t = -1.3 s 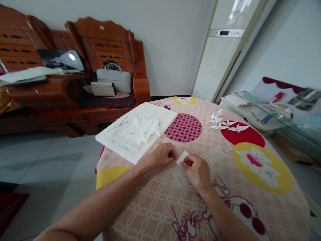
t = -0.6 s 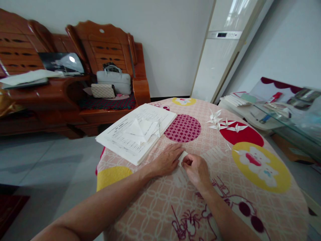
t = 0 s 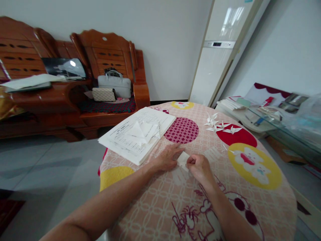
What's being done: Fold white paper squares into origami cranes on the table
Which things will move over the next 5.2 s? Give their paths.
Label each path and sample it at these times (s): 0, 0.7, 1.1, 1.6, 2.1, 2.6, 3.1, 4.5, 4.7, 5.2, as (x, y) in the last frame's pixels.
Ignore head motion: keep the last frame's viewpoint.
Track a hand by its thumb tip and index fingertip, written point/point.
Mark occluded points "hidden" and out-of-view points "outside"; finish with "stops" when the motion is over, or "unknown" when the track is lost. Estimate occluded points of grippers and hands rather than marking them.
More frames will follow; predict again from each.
left hand: (174, 162)/(183, 150) (172, 160)/(184, 149) (172, 160)/(184, 150) (172, 160)/(183, 150) (172, 159)/(184, 150) (173, 158)/(183, 149) (173, 158)/(183, 149) (180, 164)/(187, 166) (181, 164)/(187, 166) (182, 165)/(186, 167)

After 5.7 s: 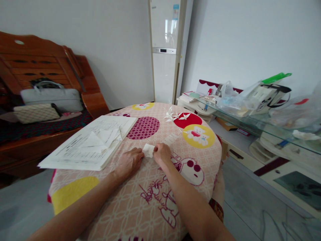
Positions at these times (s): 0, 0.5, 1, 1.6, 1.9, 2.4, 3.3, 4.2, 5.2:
small white folded paper: (148, 151) (148, 151) (149, 149) (148, 150) (149, 150) (151, 149) (149, 150) (151, 152) (152, 157)
left hand: (141, 157)/(142, 161) (138, 155)/(140, 156) (146, 158)/(149, 159) (143, 153)/(141, 156) (146, 157)/(147, 159) (148, 152)/(149, 140) (148, 150)/(149, 138) (152, 153)/(152, 140) (149, 155)/(153, 150)
right hand: (156, 152)/(154, 152) (157, 152)/(154, 152) (156, 152)/(154, 152) (156, 152)/(153, 152) (156, 152)/(154, 152) (156, 153)/(154, 147) (150, 155)/(153, 159) (154, 148)/(154, 147) (155, 160)/(152, 156)

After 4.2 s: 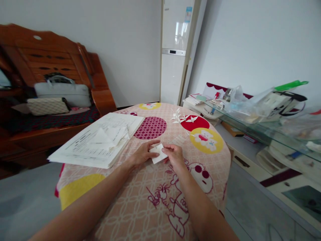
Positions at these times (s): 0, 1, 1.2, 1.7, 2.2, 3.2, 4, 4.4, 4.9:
small white folded paper: (159, 153) (160, 158) (160, 160) (158, 157) (157, 158) (158, 159) stops
left hand: (161, 154)/(160, 141) (156, 156)/(160, 151) (157, 157)/(159, 158) (153, 165)/(157, 167) (151, 166)/(158, 165) (150, 168)/(160, 164) (150, 167)/(158, 166) (151, 165)/(156, 159) (155, 164)/(158, 158)
right hand: (162, 149)/(162, 148) (162, 162)/(159, 157) (161, 166)/(159, 162) (162, 164)/(162, 168) (161, 158)/(161, 162) (163, 159)/(163, 162) (161, 161)/(162, 164) stops

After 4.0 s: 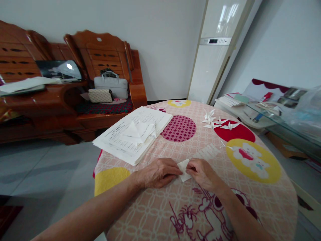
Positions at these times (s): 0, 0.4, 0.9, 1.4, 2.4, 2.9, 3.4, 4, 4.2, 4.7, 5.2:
left hand: (177, 178)/(185, 178) (177, 173)/(183, 168) (180, 173)/(185, 165) (180, 171)/(183, 162) (179, 171)/(183, 169) (184, 167)/(181, 168) (184, 166)/(181, 168) (184, 165)/(181, 168) (183, 165)/(181, 169) stops
right hand: (188, 170)/(189, 175) (188, 170)/(188, 174) (189, 172)/(188, 175) (187, 170)/(187, 174) (196, 173)/(194, 176) stops

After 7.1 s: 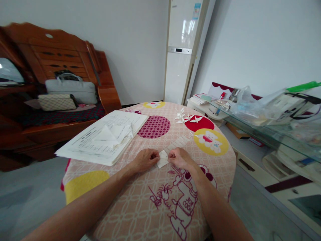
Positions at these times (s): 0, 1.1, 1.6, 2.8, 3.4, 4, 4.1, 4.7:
right hand: (166, 159)/(167, 155) (170, 160)/(169, 162) (170, 160)/(169, 162) (170, 161)/(170, 163) (173, 161)/(171, 163) (174, 161)/(173, 161) (174, 160)/(173, 161) (171, 161)/(170, 163)

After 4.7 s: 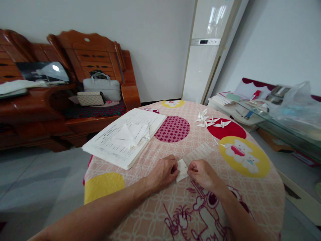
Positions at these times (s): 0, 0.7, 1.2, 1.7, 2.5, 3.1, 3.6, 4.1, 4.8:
left hand: (176, 171)/(175, 174) (176, 171)/(175, 174) (176, 171)/(175, 174) (173, 172)/(177, 168) (169, 172)/(173, 171) (168, 176)/(177, 176) (165, 176)/(178, 178) (175, 171)/(177, 173) (174, 172)/(176, 176)
right hand: (190, 172)/(189, 174) (188, 173)/(189, 174) (187, 170)/(184, 171) (183, 174)/(180, 174) (182, 175)/(177, 172) (182, 173)/(177, 169) (181, 173)/(177, 170) (181, 171)/(176, 170) (181, 172)/(179, 171)

